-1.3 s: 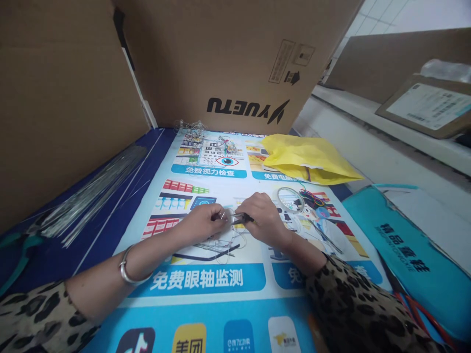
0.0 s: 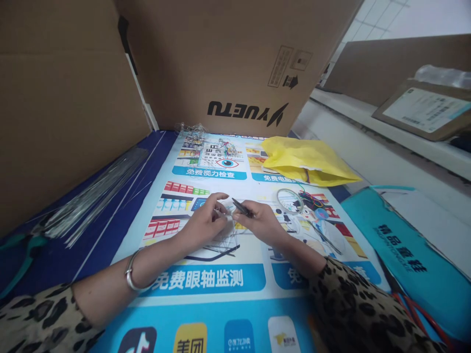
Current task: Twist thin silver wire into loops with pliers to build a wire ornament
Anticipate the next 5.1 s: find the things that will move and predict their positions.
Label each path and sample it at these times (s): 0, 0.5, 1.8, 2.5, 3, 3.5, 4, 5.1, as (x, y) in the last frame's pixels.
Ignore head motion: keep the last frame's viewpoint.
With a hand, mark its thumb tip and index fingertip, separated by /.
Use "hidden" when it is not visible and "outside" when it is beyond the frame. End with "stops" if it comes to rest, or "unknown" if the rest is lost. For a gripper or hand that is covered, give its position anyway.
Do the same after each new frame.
yellow-handled needle-nose pliers: (244, 210) (241, 215) (244, 211) (238, 236) (239, 235) (238, 236) (236, 231) (232, 227)
looped silver wire ornament: (227, 218) (225, 227) (221, 231) (221, 236) (222, 238) (221, 236) (219, 234) (217, 231)
left hand: (225, 218)/(228, 199) (229, 217)/(231, 214) (215, 218)/(213, 223) (216, 225)/(215, 233) (216, 226)/(211, 238) (214, 229)/(209, 238) (213, 226)/(210, 234) (210, 219)/(210, 227)
right hand: (235, 215)/(238, 218) (234, 221)/(234, 222) (241, 218)/(247, 218) (236, 242)/(249, 246) (238, 241)/(250, 245) (238, 241)/(250, 246) (237, 236)/(248, 236) (237, 232)/(243, 235)

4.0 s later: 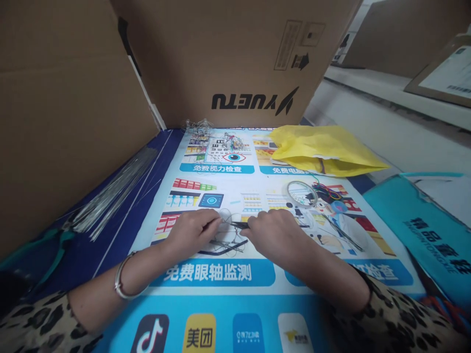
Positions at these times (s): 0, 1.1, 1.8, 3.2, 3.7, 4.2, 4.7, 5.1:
yellow-handled needle-nose pliers: (244, 226) (239, 221) (240, 220) (239, 218) (238, 219) (236, 219) (237, 220) (241, 213)
left hand: (219, 221)/(217, 229) (216, 214)/(217, 222) (216, 215)/(219, 219) (220, 214)/(223, 210) (219, 213)/(220, 216) (213, 214)/(215, 220) (210, 214)/(211, 220) (213, 210)/(218, 212)
right hand: (244, 231)/(256, 231) (244, 226)/(251, 230) (244, 226)/(252, 228) (241, 225)/(252, 225) (242, 226)/(251, 226) (242, 224)/(248, 227) (240, 226)/(248, 228) (240, 218)/(251, 223)

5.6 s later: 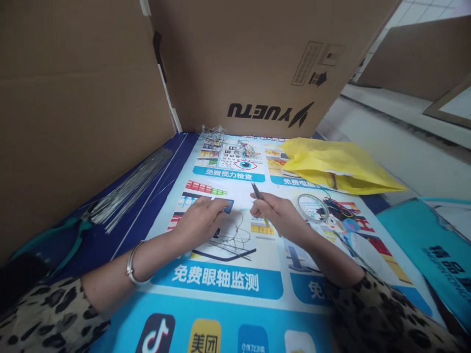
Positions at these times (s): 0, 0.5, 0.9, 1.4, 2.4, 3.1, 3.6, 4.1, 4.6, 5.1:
yellow-handled needle-nose pliers: (260, 197) (250, 204) (241, 208) (240, 210) (249, 217) (246, 224) stops
looped silver wire ornament: (235, 226) (234, 227) (233, 227) (233, 229) (232, 233) stops
left hand: (222, 213)/(228, 207) (219, 215)/(222, 218) (224, 218)/(224, 219) (228, 221)/(233, 221) (220, 218)/(228, 221) (214, 220)/(221, 220) (213, 221)/(220, 222) stops
right hand: (258, 200)/(253, 208) (253, 211)/(251, 209) (241, 221)/(243, 217) (243, 220)/(241, 216) (246, 223)/(249, 221) (248, 233)/(247, 224) stops

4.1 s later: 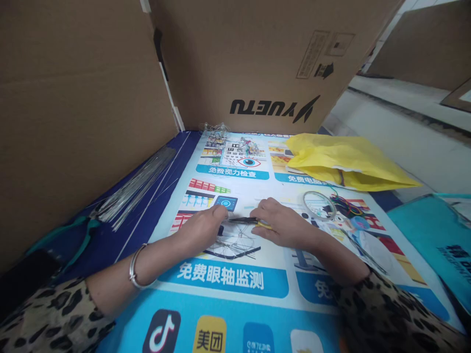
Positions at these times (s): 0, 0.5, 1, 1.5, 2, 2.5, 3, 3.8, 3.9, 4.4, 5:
right hand: (254, 231)/(252, 223) (252, 232)/(255, 224) (251, 231)/(255, 223) (259, 225)/(258, 216) (252, 224)/(251, 214) (251, 227)/(246, 216) stops

